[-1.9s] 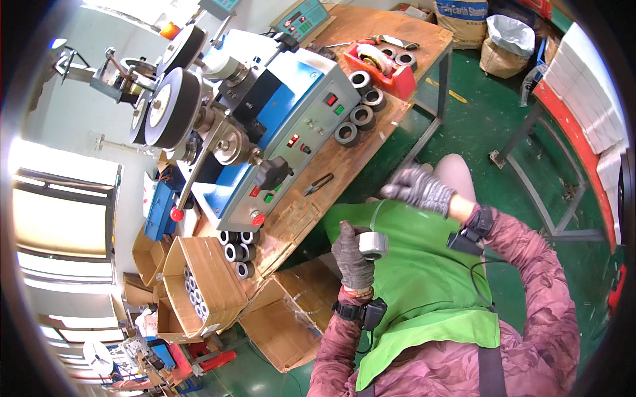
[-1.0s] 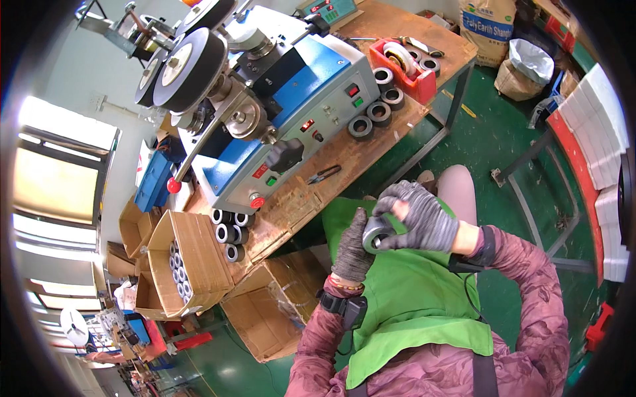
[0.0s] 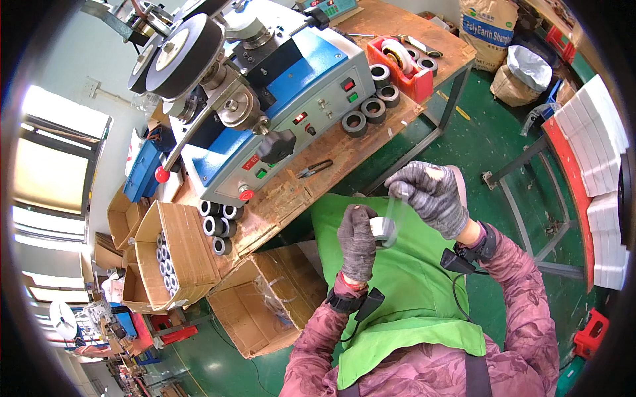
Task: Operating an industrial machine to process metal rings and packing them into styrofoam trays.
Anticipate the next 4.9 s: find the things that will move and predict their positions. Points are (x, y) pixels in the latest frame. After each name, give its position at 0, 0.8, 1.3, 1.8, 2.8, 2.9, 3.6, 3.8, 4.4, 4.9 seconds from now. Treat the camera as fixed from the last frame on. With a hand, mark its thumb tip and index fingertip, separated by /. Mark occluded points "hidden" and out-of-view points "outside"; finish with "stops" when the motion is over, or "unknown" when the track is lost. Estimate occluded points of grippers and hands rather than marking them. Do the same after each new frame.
film-wrapped metal ring: (383, 230) (379, 240) (374, 236) (370, 236) (386, 231) (385, 233) (393, 245) (392, 244) (380, 232) (378, 234)
left hand: (358, 208)/(371, 218) (350, 210)/(379, 226) (370, 224)/(377, 213) (375, 218)/(375, 206) (357, 205)/(375, 215) (359, 208)/(375, 216) (370, 214)/(389, 222) (370, 215)/(391, 222) (349, 204)/(379, 221) (374, 222)/(379, 217)
right hand: (396, 190)/(393, 186) (413, 186)/(410, 211) (387, 246)/(386, 220) (381, 241)/(372, 231) (403, 194)/(403, 188) (404, 191)/(402, 187) (396, 204)/(396, 206) (392, 221)/(391, 220) (386, 252)/(392, 228) (383, 239)/(382, 210)

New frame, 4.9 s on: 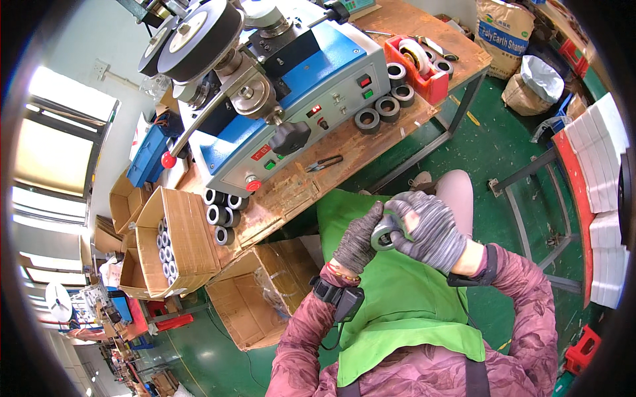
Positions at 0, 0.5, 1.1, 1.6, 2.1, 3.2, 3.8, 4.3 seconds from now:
film-wrapped metal ring: (386, 233) (386, 224) (392, 220) (402, 236) (393, 230) (393, 223) (396, 216) (403, 227)
left hand: (382, 220)/(387, 216) (381, 213)/(388, 207) (364, 198)/(378, 204) (382, 209)/(395, 220) (368, 199)/(391, 217) (380, 204)/(389, 208) (372, 190)/(387, 201) (380, 200)/(393, 216)
right hand: (391, 238)/(392, 209) (396, 240)/(384, 236) (405, 254)/(404, 246) (402, 214)/(400, 217) (401, 249)/(405, 225) (407, 248)/(395, 239) (411, 271)/(411, 267) (425, 205)/(426, 199)

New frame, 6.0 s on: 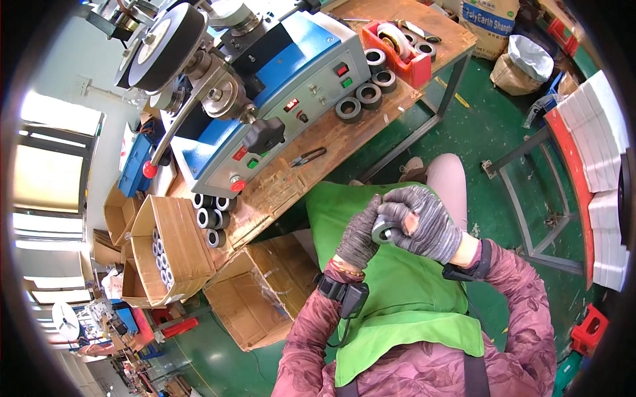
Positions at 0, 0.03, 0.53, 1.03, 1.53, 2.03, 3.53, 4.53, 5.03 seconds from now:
film-wrapped metal ring: (385, 229) (384, 228) (380, 218) (385, 225) (386, 226) (383, 194) (424, 94) (399, 164) (388, 167)
left hand: (372, 204)/(385, 205) (371, 202)/(385, 204) (359, 199)/(374, 202) (361, 201)/(376, 211) (365, 200)/(376, 211) (364, 198)/(362, 192) (432, 105)/(424, 99) (405, 173)/(403, 160) (384, 169)/(388, 166)
right hand: (394, 228)/(392, 204) (394, 229)/(390, 211) (386, 233)/(383, 229) (394, 211)/(396, 207) (389, 210)/(390, 211) (397, 186)/(397, 188) (439, 66)/(440, 66) (433, 73)/(436, 83) (445, 105)/(446, 111)

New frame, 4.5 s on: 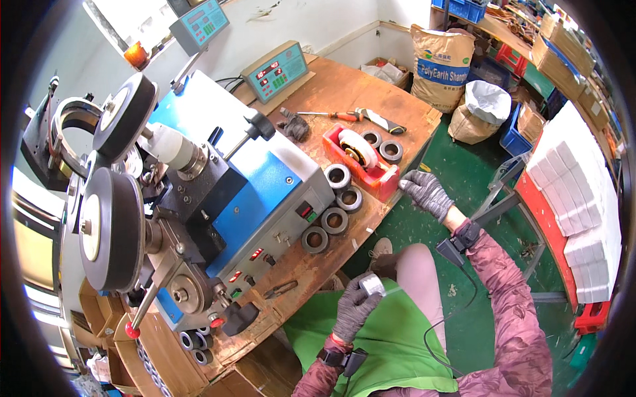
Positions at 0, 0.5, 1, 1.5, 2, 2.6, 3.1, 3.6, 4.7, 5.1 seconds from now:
film-wrapped metal ring: (373, 287) (362, 294) (358, 319) (366, 333) (385, 334) (395, 318) (388, 297) (387, 289) (375, 300) (378, 299)
left hand: (379, 297)/(375, 282) (359, 299)/(361, 289) (365, 327)/(365, 317) (366, 341)/(367, 323) (393, 351)/(377, 328) (381, 342)/(375, 340) (382, 320)/(374, 317) (383, 330)/(374, 313) (383, 309)/(381, 296) (383, 307)/(384, 298)
right hand: (400, 182)/(403, 191) (412, 209)/(414, 213) (377, 326)/(383, 315) (392, 320)/(386, 301) (384, 335)/(381, 310) (389, 323)/(385, 312) (390, 295)/(390, 288) (392, 296)/(385, 289) (392, 304)/(388, 301) (394, 305)/(392, 300)

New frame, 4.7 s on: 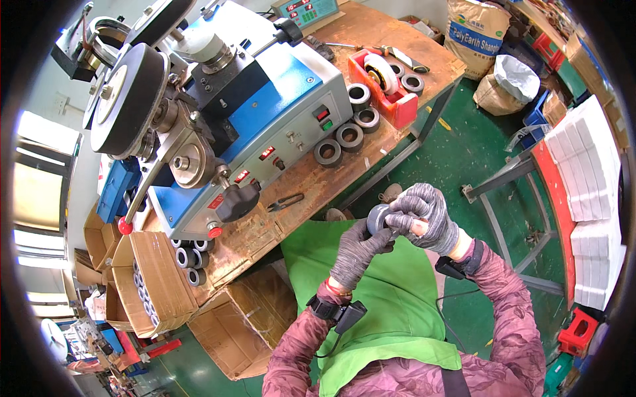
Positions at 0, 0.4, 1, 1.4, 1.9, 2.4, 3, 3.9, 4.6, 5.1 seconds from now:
film-wrapped metal ring: (381, 219) (384, 218) (387, 184) (409, 140) (406, 155) (391, 176) (380, 195) (394, 156) (405, 153) (392, 179)
left hand: (387, 231)/(386, 221) (388, 228)/(389, 222) (390, 191)/(382, 176) (405, 145)/(402, 127) (403, 161)/(399, 141) (392, 183)/(388, 165) (378, 201)/(375, 182) (394, 163)/(387, 144) (406, 162)/(401, 142) (394, 187)/(389, 166)
right hand: (397, 227)/(394, 219) (399, 227)/(398, 219) (426, 137)/(424, 132) (403, 102)/(405, 90) (408, 105)/(414, 102) (411, 115)/(416, 104) (398, 193)/(397, 176) (413, 97)/(416, 88) (408, 104)/(413, 99) (412, 117)/(419, 108)

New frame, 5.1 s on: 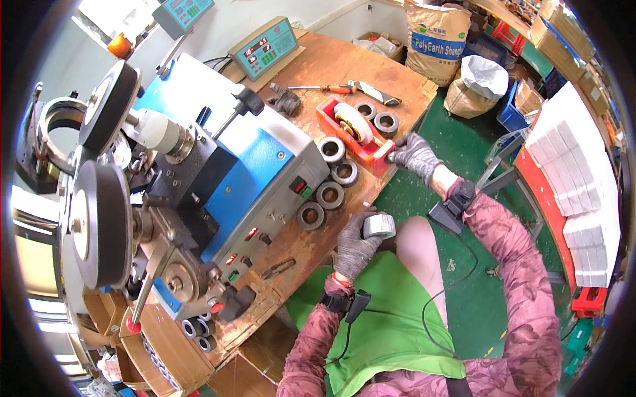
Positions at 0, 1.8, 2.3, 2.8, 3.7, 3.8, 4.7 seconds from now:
film-wrapped metal ring: (379, 227) (141, 315) (151, 313) hidden hidden hidden hidden
left hand: (382, 235)/(374, 215) (142, 318)/(145, 319) (157, 317)/(155, 316) (156, 317)/(157, 315) (233, 285)/(197, 275) (232, 284)/(198, 276) (211, 315)/(175, 309)
right hand: (390, 158)/(396, 145) (434, 209)/(440, 197) unknown

